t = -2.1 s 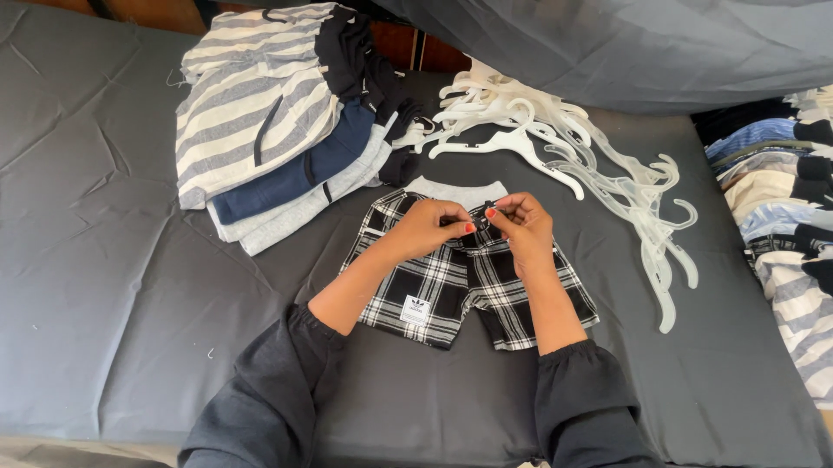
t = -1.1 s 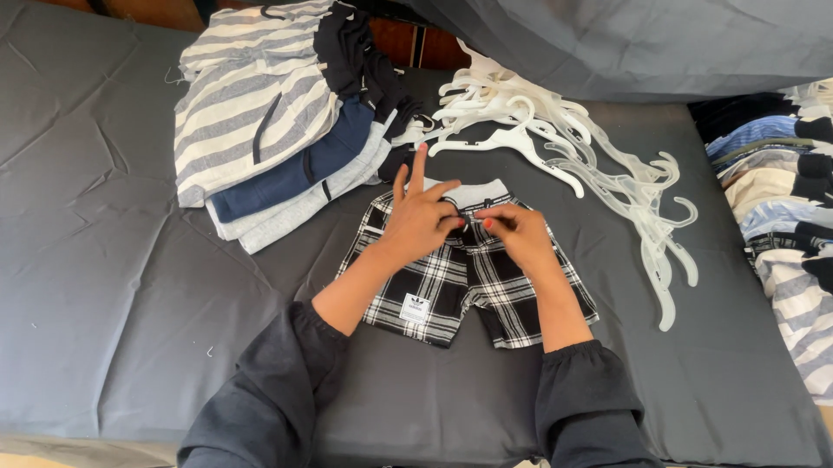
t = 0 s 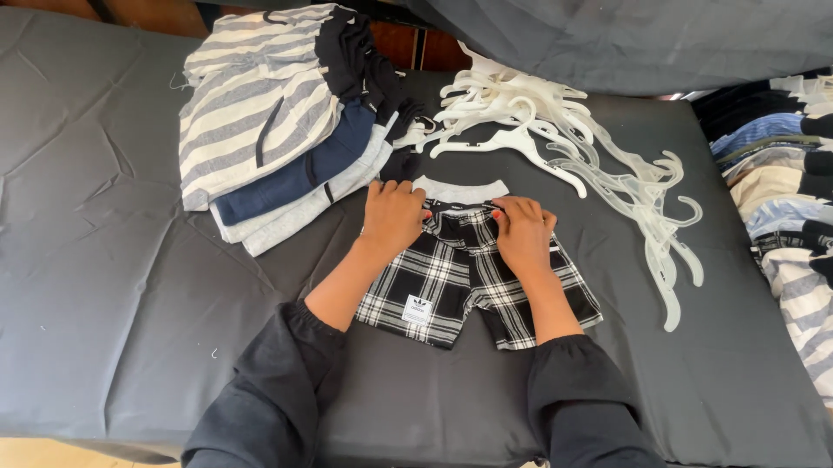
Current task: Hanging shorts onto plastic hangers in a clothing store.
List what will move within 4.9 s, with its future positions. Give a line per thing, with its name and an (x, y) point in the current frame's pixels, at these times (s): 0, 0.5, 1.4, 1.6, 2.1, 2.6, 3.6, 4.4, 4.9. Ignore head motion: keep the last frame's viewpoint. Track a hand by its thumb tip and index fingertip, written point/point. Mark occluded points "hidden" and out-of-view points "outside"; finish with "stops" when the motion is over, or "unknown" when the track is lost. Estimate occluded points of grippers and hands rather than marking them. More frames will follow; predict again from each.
left hand: (423, 213)/(416, 207) (426, 212)/(424, 211) (415, 211)/(414, 217) (414, 211)/(414, 218) (412, 211)/(412, 220) (410, 201)/(410, 210) (460, 201)/(463, 195) (453, 205)/(461, 199) (450, 206)/(452, 197)
right hand: (495, 212)/(495, 205) (487, 217)/(488, 212) (498, 199)/(491, 207) (485, 217)/(486, 218) (474, 223)/(480, 221) (488, 210)/(492, 214) (464, 195)/(466, 199) (465, 204)/(473, 194) (454, 214)/(455, 213)

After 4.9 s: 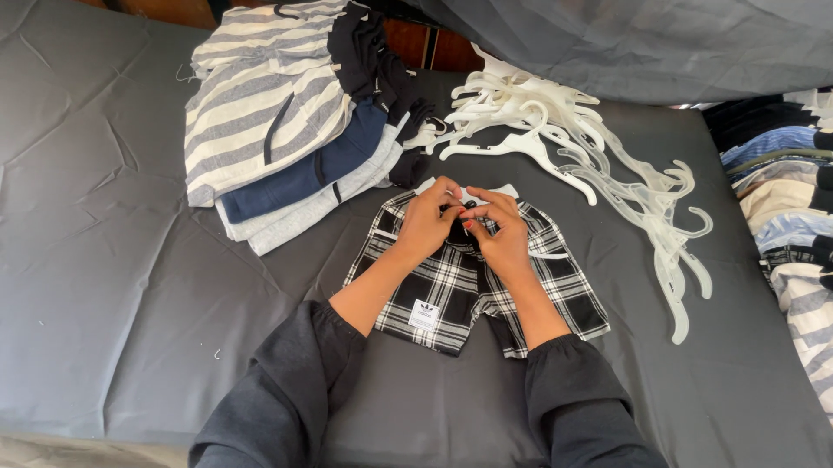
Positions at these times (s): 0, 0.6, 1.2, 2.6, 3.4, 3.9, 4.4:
left hand: (458, 210)/(461, 201) (462, 220)/(471, 199) (456, 221)/(471, 203) (456, 227)/(477, 195) (434, 216)/(447, 183) (446, 218)/(444, 194) (428, 210)/(426, 182)
right hand: (463, 218)/(464, 217) (473, 212)/(482, 211) (472, 222)/(469, 222) (472, 221)/(468, 221) (496, 209)/(500, 206) (484, 214)/(499, 190) (518, 215)/(531, 190)

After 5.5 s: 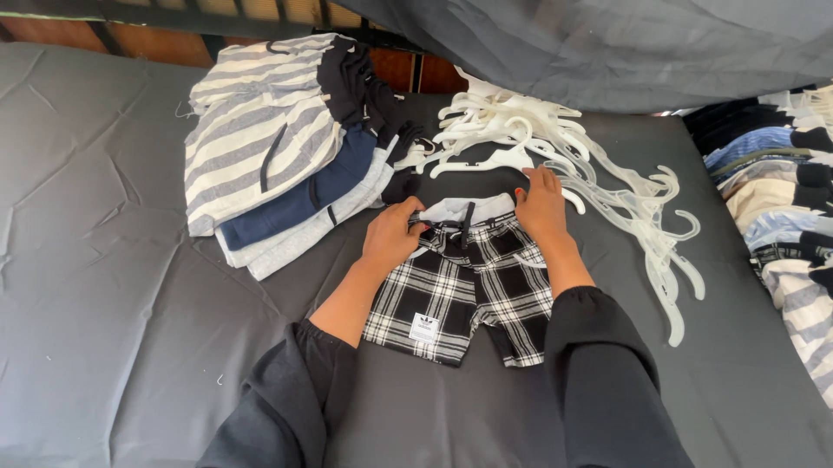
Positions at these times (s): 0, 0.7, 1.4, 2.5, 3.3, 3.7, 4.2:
black and white plaid shorts: (471, 279) (470, 279) (469, 279) (475, 292) (475, 303) (474, 302) (473, 262)
white plastic hanger: (512, 157) (504, 177) (565, 155) (591, 231) (539, 210) (517, 213) (553, 186)
left hand: (421, 226)/(423, 211) (427, 229)/(423, 210) (434, 217)/(429, 205) (463, 237)/(461, 234) (450, 218)/(454, 217) (451, 214)/(453, 215) (413, 178)/(414, 186)
right hand: (520, 192)/(526, 175) (510, 198)/(527, 175) (572, 164)/(580, 165) (608, 198)/(633, 179) (554, 202)/(562, 194) (538, 198)/(543, 190) (583, 174)/(602, 174)

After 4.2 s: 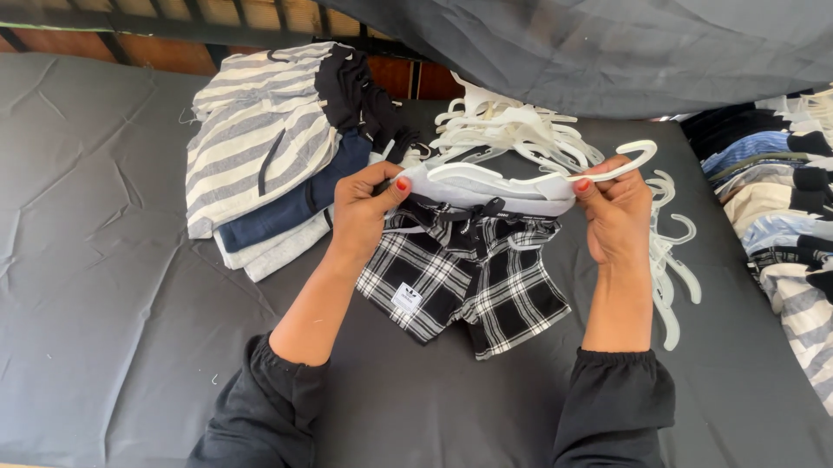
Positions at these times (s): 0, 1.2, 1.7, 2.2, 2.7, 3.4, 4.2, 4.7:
black and white plaid shorts: (469, 260) (473, 258) (466, 265) (457, 239) (484, 225) (497, 210) (502, 201) (515, 183)
white plastic hanger: (547, 186) (518, 204) (501, 208) (452, 149) (535, 136) (585, 104) (588, 103) (591, 77)
left hand: (410, 177)/(411, 186) (433, 188)/(432, 189) (452, 213)/(451, 202) (405, 174)/(398, 167) (410, 185)/(399, 133) (374, 168)/(362, 178) (370, 164)/(363, 177) (414, 183)/(407, 142)
right hand: (577, 175)/(595, 174) (523, 195)/(537, 193) (501, 199)/(518, 190) (550, 199)/(550, 173) (588, 183)/(595, 182) (629, 168)/(634, 164) (632, 165)/(636, 164) (622, 164)/(633, 155)

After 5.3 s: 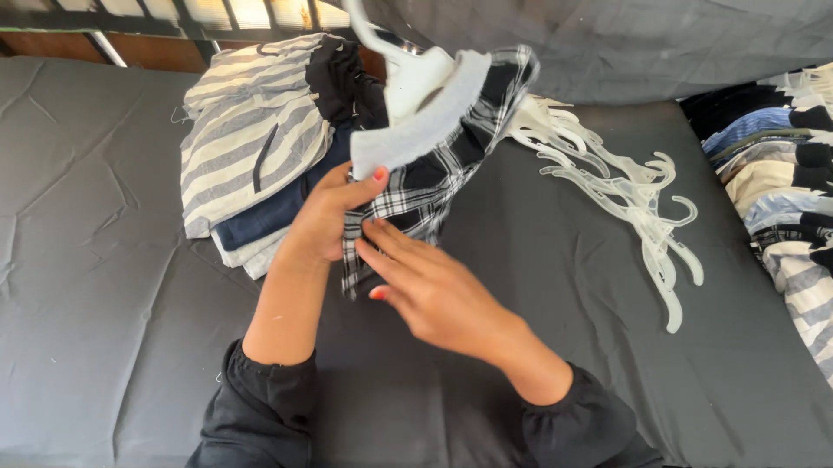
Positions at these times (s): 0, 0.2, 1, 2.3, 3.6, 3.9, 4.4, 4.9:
black and white plaid shorts: (436, 162) (438, 162) (431, 175) (417, 172) (453, 152) (444, 185) (492, 216) (479, 247)
white plastic hanger: (414, 75) (405, 75) (405, 87) (384, 88) (438, 75) (458, 98) (529, 125) (506, 149)
left hand: (384, 174)/(391, 161) (365, 159)/(374, 161) (363, 144)/(383, 163) (355, 136)/(380, 151) (426, 192)/(436, 156) (440, 222)/(466, 164) (396, 156)/(367, 108) (420, 181)/(415, 176)
right hand: (379, 284)/(367, 241) (488, 208)/(484, 208) (475, 192)/(491, 167) (459, 259)/(423, 241) (486, 211)/(491, 154) (448, 227)/(480, 163) (616, 198)/(590, 180) (553, 193)/(558, 191)

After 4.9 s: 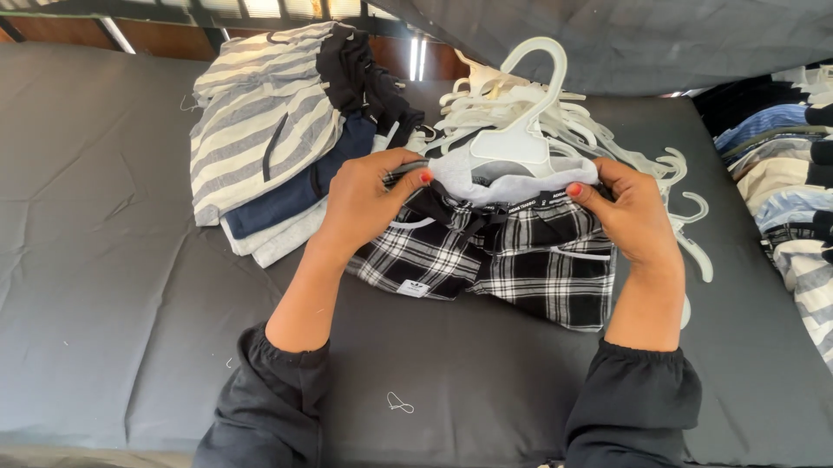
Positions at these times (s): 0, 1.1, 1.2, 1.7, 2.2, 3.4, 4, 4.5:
black and white plaid shorts: (488, 241) (504, 218) (517, 197) (538, 194) (554, 203) outside (831, 333) outside
white plastic hanger: (518, 142) (556, 129) (603, 101) (638, 89) (662, 98) hidden outside outside
left hand: (430, 173)/(425, 168) (432, 190)/(420, 121) (410, 178)/(405, 142) (397, 158)/(392, 161) (409, 160)/(398, 152) (430, 179)/(435, 179) (432, 184)/(433, 182) (432, 188)/(437, 189)
right hand: (565, 187)/(569, 185) (603, 181)/(614, 169) (634, 169)/(643, 155) (667, 178)/(665, 154) (689, 178)/(686, 164) outside outside outside

